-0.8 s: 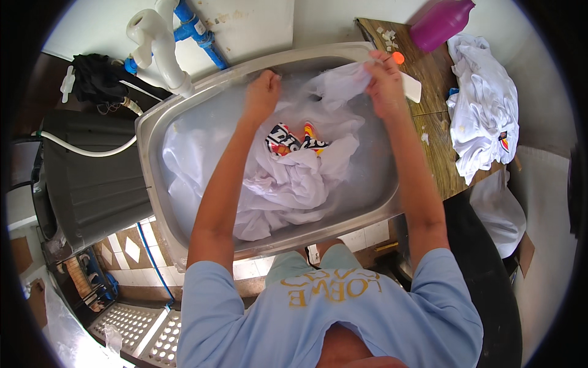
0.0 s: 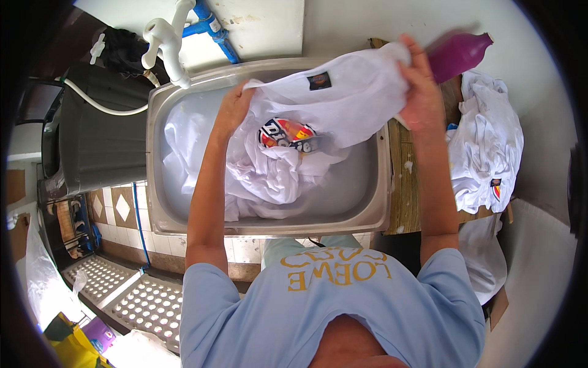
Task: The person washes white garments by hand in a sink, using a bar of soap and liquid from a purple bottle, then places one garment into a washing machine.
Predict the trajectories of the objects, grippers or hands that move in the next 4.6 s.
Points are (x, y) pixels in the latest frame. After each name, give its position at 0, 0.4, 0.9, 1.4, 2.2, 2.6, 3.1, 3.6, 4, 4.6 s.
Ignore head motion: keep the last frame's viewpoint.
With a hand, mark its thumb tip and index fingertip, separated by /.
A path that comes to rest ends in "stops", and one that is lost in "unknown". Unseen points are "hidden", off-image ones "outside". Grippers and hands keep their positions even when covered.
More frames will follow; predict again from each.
white T-shirt with large colorful logo: (299, 129) (296, 156) (298, 127) (345, 73) (279, 131) (324, 97) (299, 136) (281, 141) (295, 116) (279, 134)
left hand: (262, 92)/(263, 86) (289, 108)/(284, 104) (312, 102)/(276, 48) (317, 103)/(299, 76) (281, 165)/(250, 101) (279, 100)/(265, 83) (283, 153)/(249, 121) (253, 119)/(252, 108) (316, 153)/(316, 147) (319, 177)/(315, 172)
right hand: (393, 65)/(390, 40) (315, 108)/(308, 96) (304, 39)/(292, 35) unknown

